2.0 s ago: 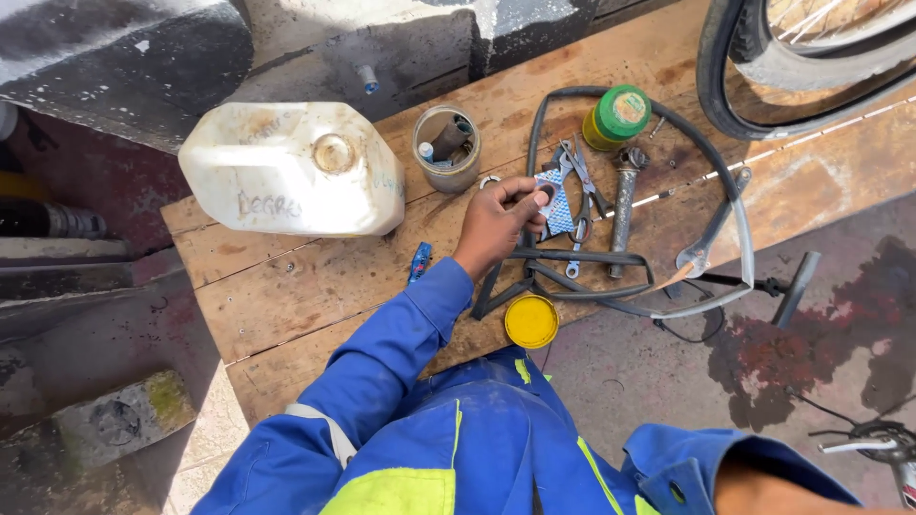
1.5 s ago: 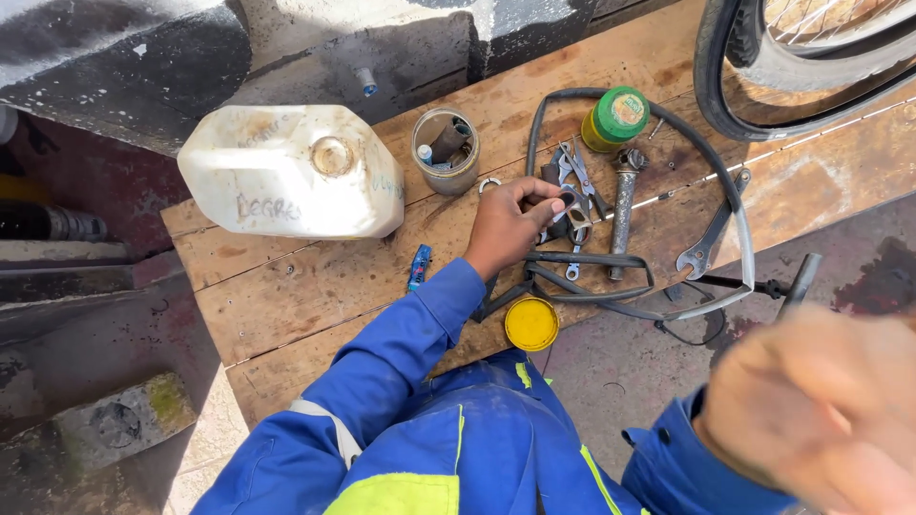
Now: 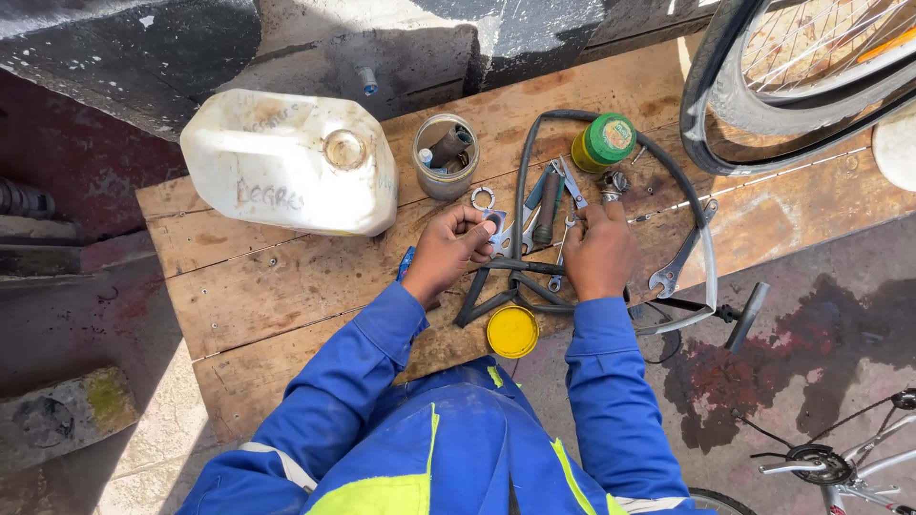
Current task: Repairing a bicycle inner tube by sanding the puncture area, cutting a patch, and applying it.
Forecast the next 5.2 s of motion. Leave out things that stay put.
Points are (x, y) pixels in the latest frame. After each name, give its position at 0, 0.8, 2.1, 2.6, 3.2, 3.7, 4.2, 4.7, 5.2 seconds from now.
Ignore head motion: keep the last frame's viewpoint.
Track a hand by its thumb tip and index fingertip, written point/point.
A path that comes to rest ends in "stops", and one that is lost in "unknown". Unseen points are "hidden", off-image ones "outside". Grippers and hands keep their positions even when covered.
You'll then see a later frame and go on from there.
black bicycle inner tube: (532, 266) (532, 266) (573, 290) (590, 294) (590, 294) (563, 277) (641, 287) (763, 315) (782, 326)
tube patch with blue-white backing: (494, 227) (484, 238) (599, 319) (551, 336) (513, 273) (539, 327) (607, 305) (689, 319) (826, 344)
round yellow lid: (511, 330) (511, 330) (511, 330) (515, 335) (469, 260) (482, 244) stops
left hand: (491, 226)/(490, 224) (479, 234)/(482, 235) (504, 274)/(499, 254) (510, 338)/(503, 311) (474, 282)/(465, 227) (495, 281)/(491, 252) (581, 289)/(580, 288) (620, 323)/(648, 281) (674, 352)/(695, 316)
right hand: (582, 228)/(581, 220) (493, 177)/(480, 162) (592, 327)/(585, 309) (538, 336)/(548, 342) (496, 273)/(501, 280) (526, 329)/(514, 325) (609, 279)/(587, 281) (769, 307)/(752, 313) (796, 313)/(793, 332)

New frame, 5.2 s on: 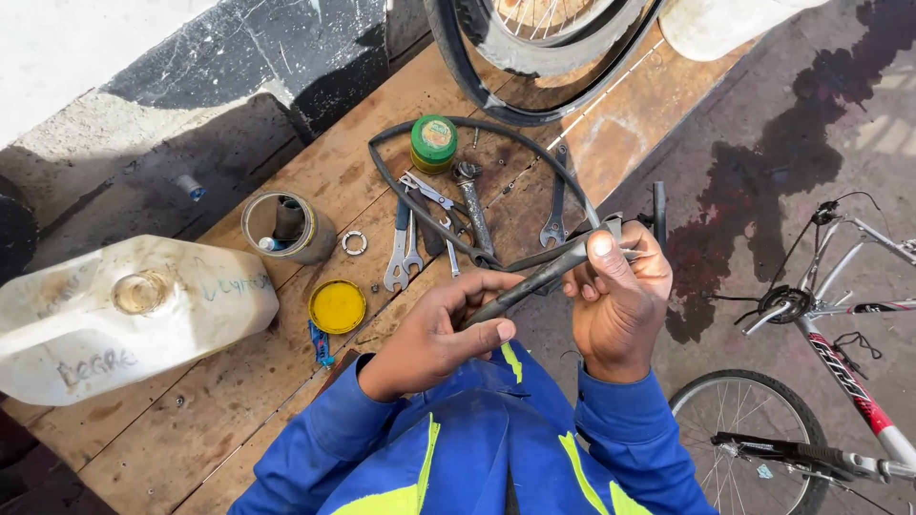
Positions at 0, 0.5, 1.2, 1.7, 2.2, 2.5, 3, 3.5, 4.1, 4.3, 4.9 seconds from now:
black bicycle inner tube: (532, 283) (513, 297) (491, 281) (500, 276) (535, 279) (554, 309) (581, 335) (553, 297) (512, 280) (515, 278) (527, 250)
tube patch with blue-white backing: (631, 253) (608, 239) (586, 240) (605, 234) (665, 205) (714, 190) (747, 196) (679, 208) (668, 203) (665, 202) (658, 199)
left hand: (511, 325)/(526, 280) (501, 345)/(526, 290) (476, 327)/(517, 287) (480, 334)/(514, 269) (488, 348)/(546, 271) (481, 376)/(557, 306) (454, 363)/(554, 345) (481, 361)/(543, 328) (497, 334)/(539, 280) (498, 333)/(541, 277) (502, 298)/(526, 260)
right hand: (597, 239)/(606, 255) (572, 230)/(581, 245) (552, 232)/(557, 247) (581, 223)/(581, 234) (643, 190)/(639, 208) (689, 173)/(691, 187) (718, 188)/(710, 215) (640, 207)/(634, 244) (564, 229)/(506, 259) (573, 237)/(512, 253) (632, 188)/(638, 213)

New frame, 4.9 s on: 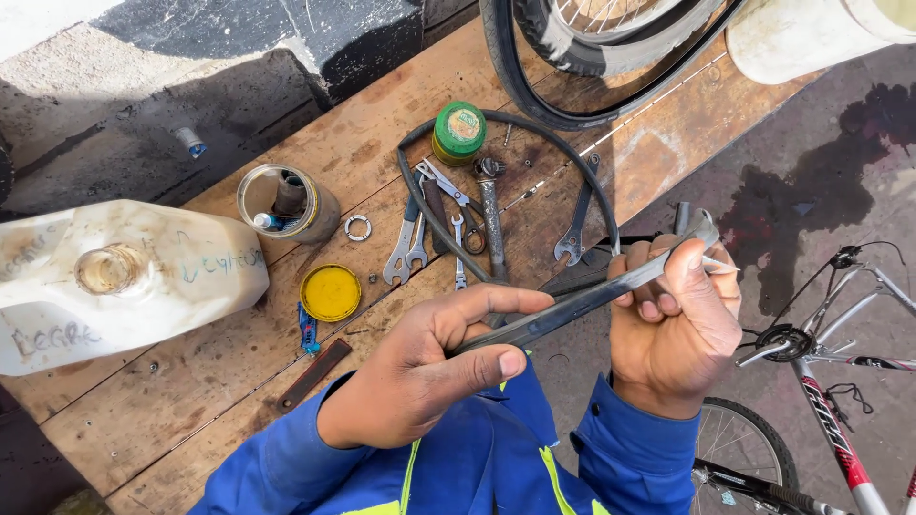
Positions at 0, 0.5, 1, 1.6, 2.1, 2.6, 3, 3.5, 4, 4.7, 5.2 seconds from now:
black bicycle inner tube: (561, 312) (586, 353) (570, 352) (568, 299) (557, 296) (605, 379) (611, 397) (610, 399) (567, 336) (523, 314) (528, 324)
tube patch with blue-white backing: (717, 265) (850, 277) (789, 295) (712, 303) (674, 271) (862, 337) outside outside (702, 301) (630, 312) (599, 363)
left hand: (522, 358)/(553, 308) (469, 428)/(532, 353) (472, 420)/(527, 347) (516, 333)/(529, 296) (509, 323)/(538, 304) (479, 401)/(526, 404) (460, 407)/(516, 429) (466, 421)/(520, 439) (523, 373)/(561, 336) (531, 349)/(539, 311) (534, 362)/(531, 309)
right hand: (688, 246)/(689, 275) (820, 263)/(795, 318) (748, 284)/(725, 336) (675, 276)/(665, 332) (651, 254)/(639, 293) (812, 313)/(792, 295) (876, 331)/(846, 363) (862, 332)/(852, 363) (660, 289)/(656, 299) (589, 291)/(579, 297) (556, 326)/(564, 330)

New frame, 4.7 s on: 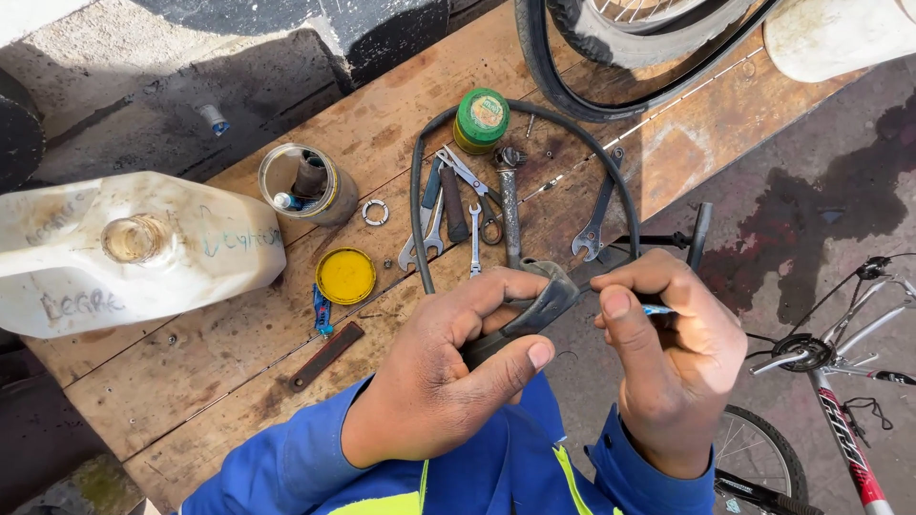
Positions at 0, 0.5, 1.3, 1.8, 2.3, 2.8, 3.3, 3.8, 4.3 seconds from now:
black bicycle inner tube: (544, 306) (549, 316) (548, 320) (548, 314) (501, 259) (523, 263) (547, 262) (551, 267) (556, 266)
tube patch with blue-white backing: (655, 310) (623, 361) (605, 349) (636, 355) (630, 319) (625, 286) hidden hidden hidden
left hand: (551, 342)/(560, 304) (553, 356)/(552, 302) (554, 360)/(560, 310) (551, 358)/(560, 309) (512, 293)/(522, 245) (529, 304)/(540, 247) (534, 311)/(541, 247) (538, 307)/(550, 256) (538, 307)/(558, 263)
right hand: (613, 286)/(602, 293) (579, 319)/(587, 324) (579, 311)/(589, 336) (582, 330)/(596, 314) (552, 288)/(555, 280) (645, 284)/(633, 276) (580, 286)/(577, 284) (575, 275)/(577, 275) (574, 271)/(578, 281)

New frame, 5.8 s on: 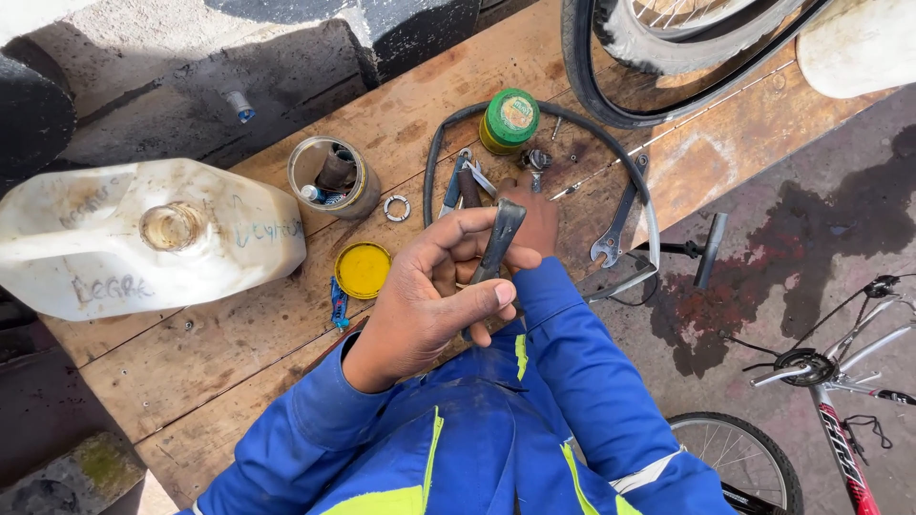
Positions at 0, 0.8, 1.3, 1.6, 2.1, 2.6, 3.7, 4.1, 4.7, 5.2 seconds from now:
black bicycle inner tube: (499, 237) (501, 229) (499, 234) (503, 237) (502, 235) (508, 236) (534, 251) (536, 252) (535, 257) (535, 260)
tube patch with blue-white backing: hidden (622, 254) (632, 273) (637, 283) hidden hidden hidden hidden hidden hidden
grey-handled scissors: (485, 183) (590, 236) (595, 248) (588, 251) (575, 258) (666, 274) (650, 270) (664, 273) (653, 272) (648, 273)
left hand: (511, 289)/(514, 221) (533, 279)/(511, 200) (531, 269)/(518, 203) (529, 278)/(518, 209) (525, 288)/(520, 212) (517, 270)/(526, 215) (529, 287)/(549, 239) (527, 288)/(548, 240) (533, 290)/(552, 245) (538, 296)/(557, 250)
right hand: (490, 207)/(507, 207) (589, 229)/(579, 242) (624, 231)/(597, 212) (606, 251)/(631, 205) (550, 262)/(558, 232) (661, 273)/(654, 254) (639, 266)/(628, 253) (665, 265)/(651, 254) (644, 265)/(637, 259) (642, 265)/(630, 259)

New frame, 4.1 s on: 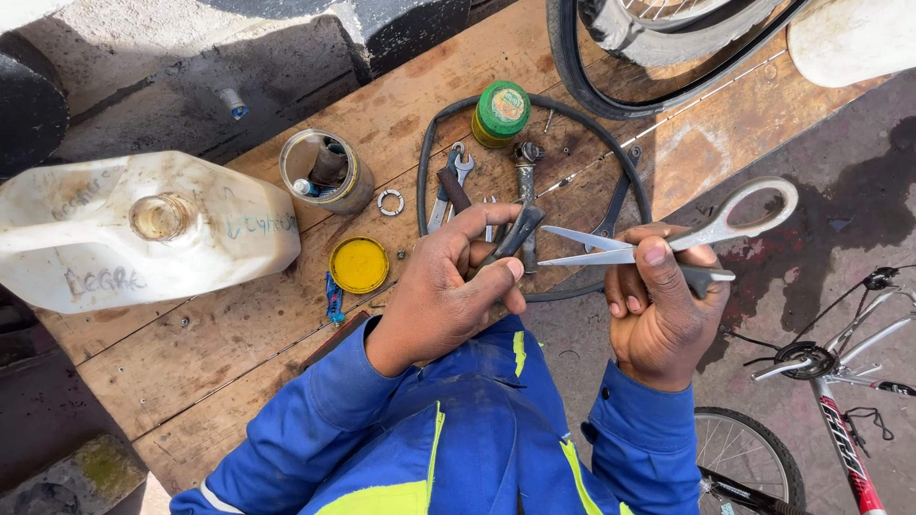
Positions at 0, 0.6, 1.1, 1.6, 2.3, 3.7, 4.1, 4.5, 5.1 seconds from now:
black bicycle inner tube: (520, 233) (519, 238) (519, 242) (526, 241) (523, 241) (529, 245) (529, 245) (533, 246) (526, 244)
left hand: (511, 269)/(532, 222) (517, 271)/(536, 226) (522, 276)/(541, 232) (518, 276)/(541, 228) (516, 277)/(538, 229) (519, 282)/(544, 235) (521, 280)/(547, 232) (526, 282)/(552, 231) (518, 281)/(545, 230)
right hand: (648, 244)/(635, 234) (628, 245)/(621, 240) (626, 245)/(615, 240) (644, 249)/(627, 243) (636, 249)/(627, 249) (645, 259)/(636, 256) (634, 255)/(626, 249) (643, 255)/(624, 255) (636, 255)/(630, 250)

